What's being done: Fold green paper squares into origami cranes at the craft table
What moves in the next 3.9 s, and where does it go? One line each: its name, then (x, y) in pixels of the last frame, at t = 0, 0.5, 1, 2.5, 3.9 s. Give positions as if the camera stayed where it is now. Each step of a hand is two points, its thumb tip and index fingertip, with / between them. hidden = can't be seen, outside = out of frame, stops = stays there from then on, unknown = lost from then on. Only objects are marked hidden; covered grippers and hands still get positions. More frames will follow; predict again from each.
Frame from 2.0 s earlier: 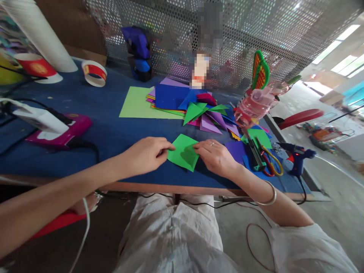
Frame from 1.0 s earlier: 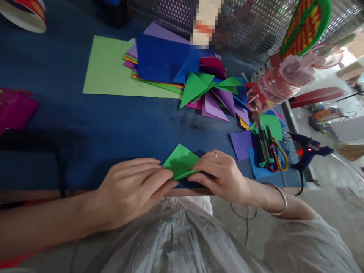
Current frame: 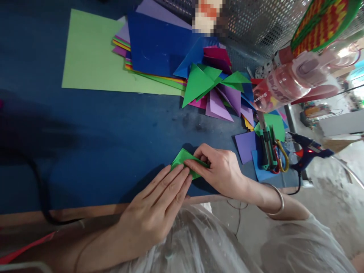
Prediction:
right hand: (186, 160)/(196, 162) (185, 157)/(196, 162) (185, 156)/(197, 162) (189, 161)/(195, 144) (211, 165)/(213, 144)

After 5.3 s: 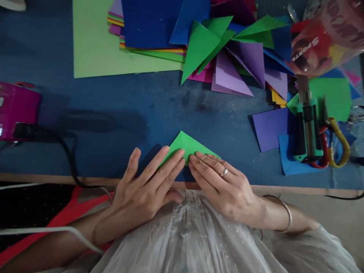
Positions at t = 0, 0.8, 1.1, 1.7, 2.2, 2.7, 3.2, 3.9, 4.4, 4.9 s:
green origami paper square: (185, 150) (185, 154) (184, 153) (179, 155) (187, 110) (181, 125) (165, 147) (176, 135) stops
left hand: (184, 192)/(185, 161) (152, 201)/(158, 173) (142, 202)/(151, 174) (142, 147)/(157, 140) (133, 53)/(175, 80) (178, 123)/(171, 124) (175, 130)/(180, 129) (177, 166)/(183, 155) stops
right hand: (199, 179)/(188, 164) (203, 177)/(189, 166) (204, 177)/(189, 166) (187, 167)/(185, 156) (204, 109)/(199, 112) (193, 118)/(192, 121) (189, 125)/(193, 122) (190, 140)/(192, 141) (189, 142)/(193, 141) (203, 137)/(208, 139)

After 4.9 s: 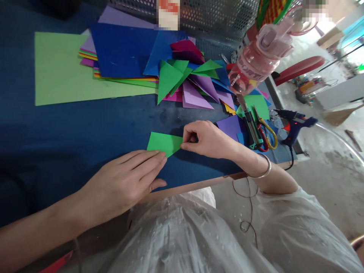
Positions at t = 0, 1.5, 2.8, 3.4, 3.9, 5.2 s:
left hand: (165, 177)/(167, 162) (162, 173)/(170, 163) (143, 184)/(158, 172) (122, 197)/(144, 182) (163, 178)/(170, 158) (130, 157)/(148, 145)
right hand: (184, 145)/(188, 146) (184, 143)/(175, 150) (184, 152)/(177, 158) (184, 154)/(177, 158) (184, 152)/(176, 157) (180, 144)/(166, 131)

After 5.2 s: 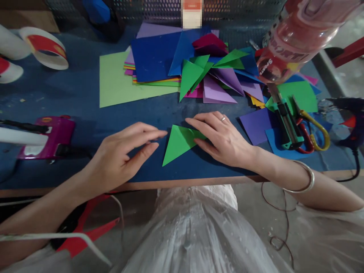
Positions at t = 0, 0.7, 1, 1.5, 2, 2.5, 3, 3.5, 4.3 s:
green origami paper square: (180, 143) (181, 146) (190, 144) (193, 145) (190, 149) (186, 151) (185, 146) stops
left hand: (155, 145)/(169, 136) (170, 135)/(181, 121) (173, 144)/(185, 142) (171, 151)/(184, 148) (177, 162)/(190, 156) (174, 166)/(179, 159) (171, 144)/(168, 133) (175, 158)/(188, 152) (174, 166)/(187, 153)
right hand: (198, 137)/(185, 124) (197, 142)/(182, 125) (207, 138)/(199, 149) (210, 144)/(202, 147) (203, 153)/(205, 154) (197, 169)/(200, 161) (193, 142)/(204, 146) (193, 140)/(202, 141) (191, 140)/(201, 138)

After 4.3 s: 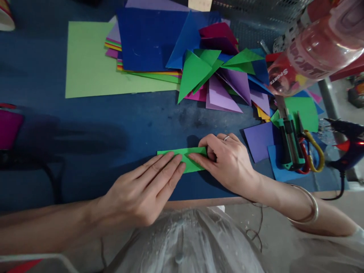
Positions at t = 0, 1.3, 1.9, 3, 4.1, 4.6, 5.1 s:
left hand: (166, 185)/(183, 170) (186, 202)/(185, 166) (187, 213)/(183, 167) (186, 200)/(184, 165) (189, 210)/(189, 169) stops
right hand: (189, 153)/(201, 150) (200, 153)/(195, 156) (195, 182)/(188, 174) (200, 153)/(202, 141) (192, 162)/(196, 138) (196, 163)/(196, 132) (211, 161)/(198, 136)

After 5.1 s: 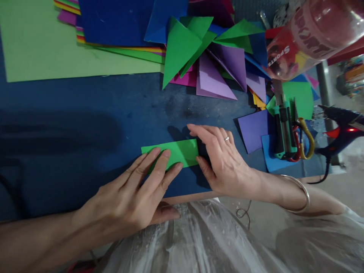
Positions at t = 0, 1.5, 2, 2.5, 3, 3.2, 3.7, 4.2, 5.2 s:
left hand: (181, 209)/(181, 165) (163, 203)/(164, 171) (148, 203)/(155, 174) (137, 207)/(146, 176) (151, 163)/(154, 145) (172, 157)/(173, 134) (158, 181)/(169, 176) (153, 188)/(171, 178) (147, 186)/(170, 177)
right hand: (203, 155)/(187, 128) (194, 178)/(192, 177) (195, 177)/(191, 175) (193, 176)/(190, 175) (193, 175)/(189, 173) (196, 173)/(191, 172) (197, 167)/(187, 166) (183, 156)/(186, 156) (186, 153)/(194, 154)

